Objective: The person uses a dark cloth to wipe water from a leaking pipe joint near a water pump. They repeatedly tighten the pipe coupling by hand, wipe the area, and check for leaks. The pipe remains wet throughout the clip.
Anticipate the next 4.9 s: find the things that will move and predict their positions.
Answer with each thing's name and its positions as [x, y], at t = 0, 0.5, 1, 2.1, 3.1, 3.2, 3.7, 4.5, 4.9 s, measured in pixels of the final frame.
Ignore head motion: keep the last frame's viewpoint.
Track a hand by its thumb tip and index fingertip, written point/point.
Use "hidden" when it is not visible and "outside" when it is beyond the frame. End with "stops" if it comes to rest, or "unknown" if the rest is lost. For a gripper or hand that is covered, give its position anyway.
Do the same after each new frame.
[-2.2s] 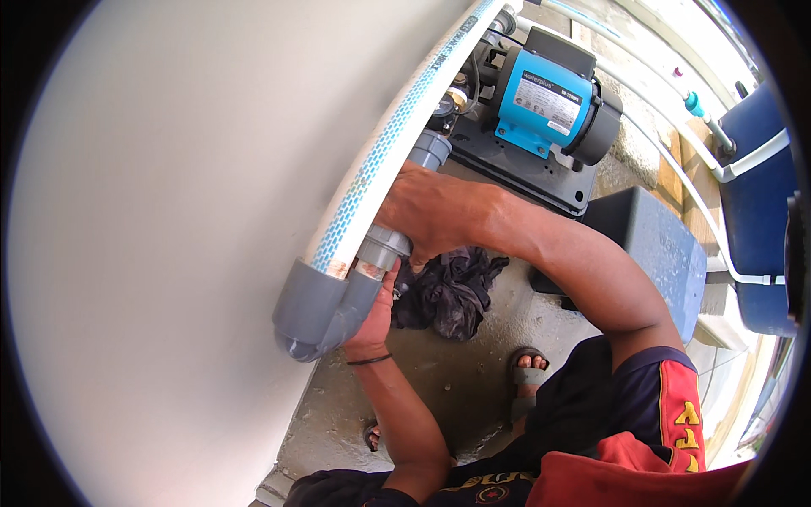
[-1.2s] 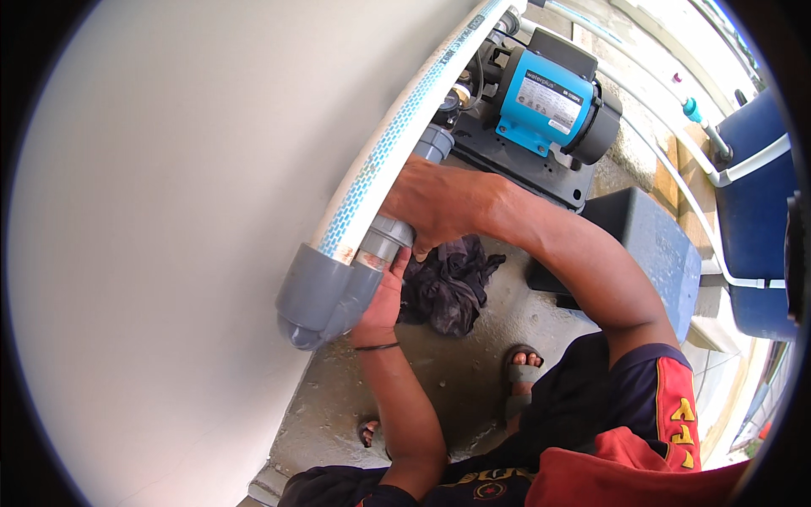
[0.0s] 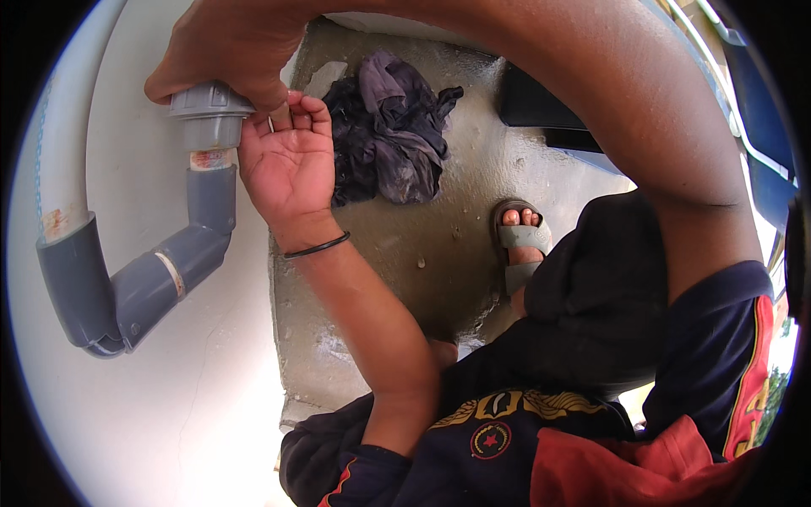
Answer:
gray PVC union coupling: [210, 101] [216, 101] [219, 101] [217, 102] [231, 108] stops
left hand: [234, 122]/[254, 106] [249, 115]/[267, 92] [246, 122]/[260, 95] [251, 121]/[260, 96] [251, 153]/[260, 116] [257, 147]/[264, 115] [260, 147]/[265, 117] [261, 154]/[265, 138] [261, 156]/[264, 145]
right hand: [277, 104]/[189, 105] [289, 100]/[199, 96] [285, 103]/[195, 103] [298, 100]/[204, 92] [295, 114]/[211, 97] [294, 109]/[210, 94] [292, 105]/[212, 94] [289, 108]/[210, 95] [299, 111]/[213, 95]

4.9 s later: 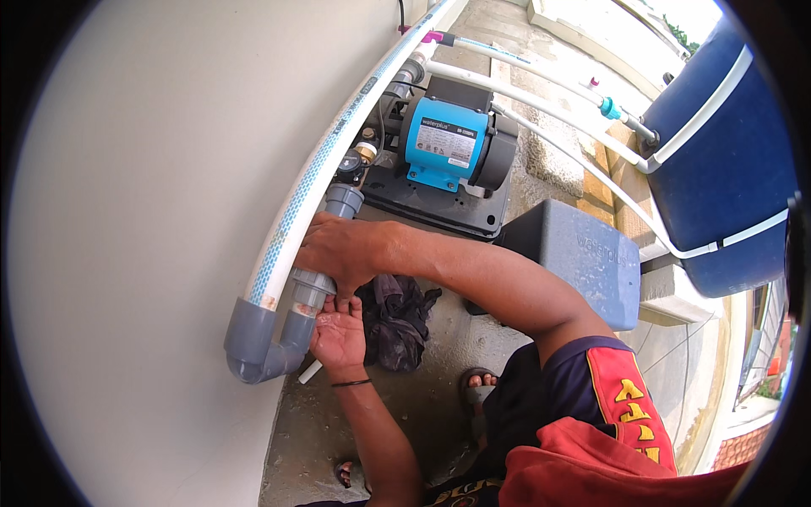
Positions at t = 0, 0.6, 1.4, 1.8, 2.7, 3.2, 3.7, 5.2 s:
dark cloth: [395, 322] [395, 322] [395, 322] [395, 322] [381, 321] [380, 316] [392, 311] [339, 241]
left hand: [312, 315]/[317, 308] [314, 317]/[317, 313] [303, 317]/[309, 290] [301, 318]/[310, 285] [374, 338]/[361, 336] [354, 371]/[348, 363] [356, 338]/[351, 325] [253, 336]/[251, 303]
right hand: [344, 295]/[296, 265] [343, 295]/[294, 264] [342, 291]/[287, 265] [346, 291]/[287, 266] [414, 296]/[411, 289] [366, 326]/[372, 314] [364, 273]/[366, 274] [247, 280]/[241, 255]

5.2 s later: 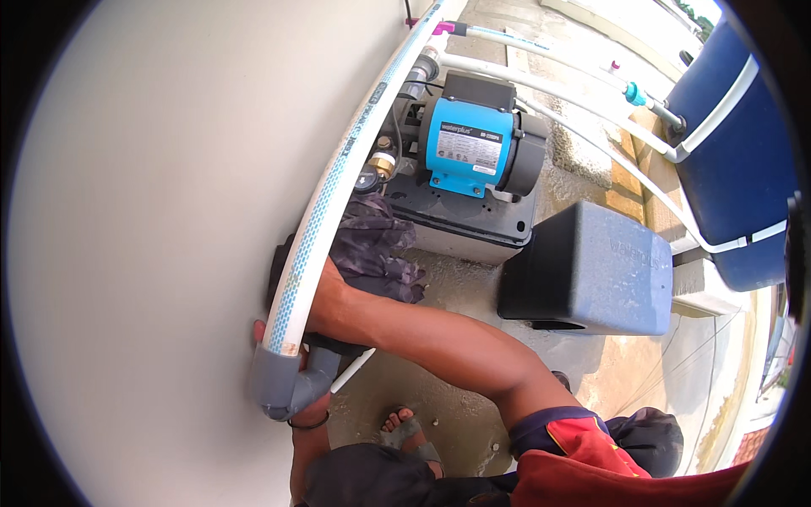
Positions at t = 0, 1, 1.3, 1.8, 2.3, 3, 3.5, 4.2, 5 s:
dark cloth: [361, 260] [367, 268] [360, 274] [368, 266] [378, 264] [371, 260] [379, 261] [377, 261] [367, 267]
left hand: [280, 357]/[276, 323] [291, 289]/[280, 272] [288, 283]/[281, 272] [314, 275]/[293, 261] [295, 278]/[276, 260] [293, 272]/[309, 268] [301, 245]/[332, 253] [304, 257]/[328, 265] [294, 260]/[320, 269]
right hand: [269, 302]/[261, 276] [291, 281]/[296, 257] [341, 272]/[354, 264] [333, 331]/[354, 315] [348, 315]/[383, 298] [305, 283]/[324, 289] [304, 290]/[331, 283] [305, 294]/[330, 279] [300, 300]/[328, 287]

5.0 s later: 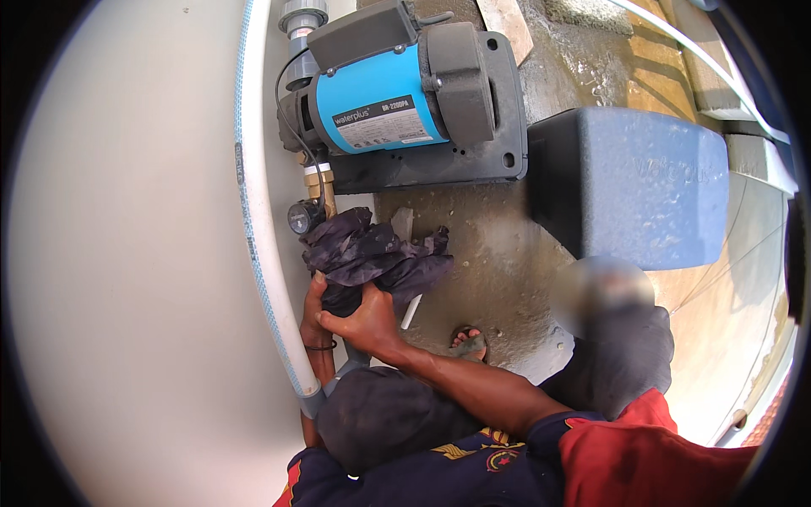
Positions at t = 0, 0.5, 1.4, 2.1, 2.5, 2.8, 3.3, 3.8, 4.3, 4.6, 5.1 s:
left hand: [308, 271]/[335, 258] [303, 271]/[328, 259] [357, 329]/[330, 303] [335, 279]/[308, 289] [325, 262]/[314, 283] [314, 267]/[323, 285] [301, 264]/[327, 277] [288, 253]/[321, 242] [302, 259]/[325, 254] [307, 266]/[320, 260] [312, 268]/[324, 266]
right hand: [323, 313]/[346, 277] [327, 318]/[336, 285] [371, 308]/[399, 292] [357, 258]/[312, 270] [341, 265]/[313, 278] [331, 268]/[320, 279] [315, 307]/[344, 283] [312, 326]/[337, 285] [315, 317]/[331, 288] [316, 319]/[331, 284] [314, 318]/[328, 281]

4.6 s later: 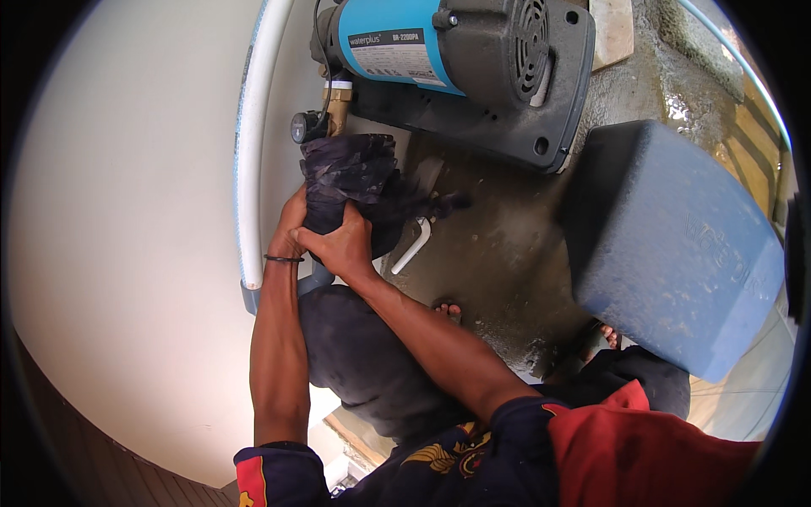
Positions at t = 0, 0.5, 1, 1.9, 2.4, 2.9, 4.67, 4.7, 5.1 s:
dark cloth: [362, 188] [361, 194] [355, 192] [358, 194] [355, 187] [356, 185] [385, 242] stops
left hand: [316, 176]/[332, 175] [320, 180]/[333, 182] [322, 179]/[333, 183] [330, 176]/[339, 180] [327, 180]/[338, 184] [327, 193]/[335, 193] [316, 240]/[368, 226] [318, 242]/[366, 228] [270, 342]/[282, 270]
right hand: [298, 228]/[328, 201] [296, 227]/[328, 197] [292, 230]/[328, 196] [289, 218]/[327, 192] [291, 216]/[321, 193] [295, 218]/[320, 196] [386, 228]/[405, 209] [385, 228]/[404, 208] [378, 220]/[394, 201]

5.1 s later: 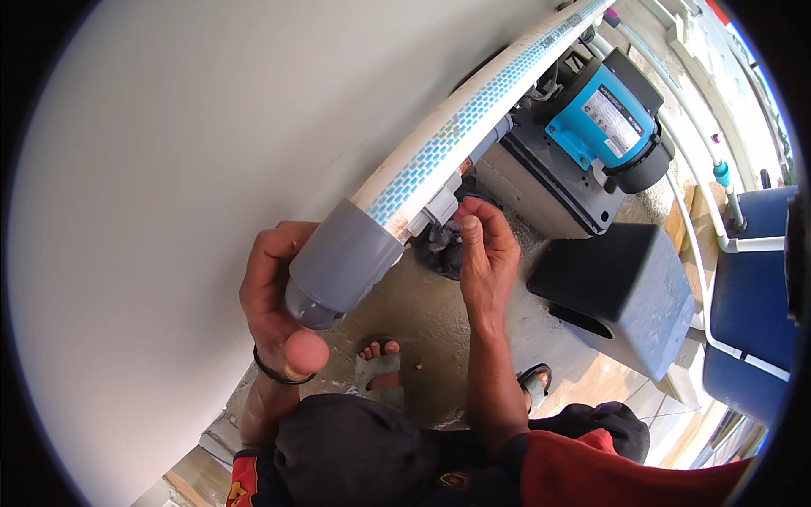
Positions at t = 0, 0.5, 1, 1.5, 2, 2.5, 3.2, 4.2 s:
left hand: [297, 356]/[307, 217] [388, 328]/[340, 208] [373, 329]/[335, 200] [377, 331]/[334, 202] [380, 332]/[336, 207] [382, 333]/[333, 206] [366, 339]/[327, 207] [354, 336]/[311, 210]
right hand: [464, 214]/[465, 204] [467, 210]/[464, 201] [463, 205]/[459, 199] [470, 208]/[468, 203] [466, 208]/[459, 210] [466, 207]/[460, 207] [483, 208]/[457, 167] [472, 187]/[410, 139]

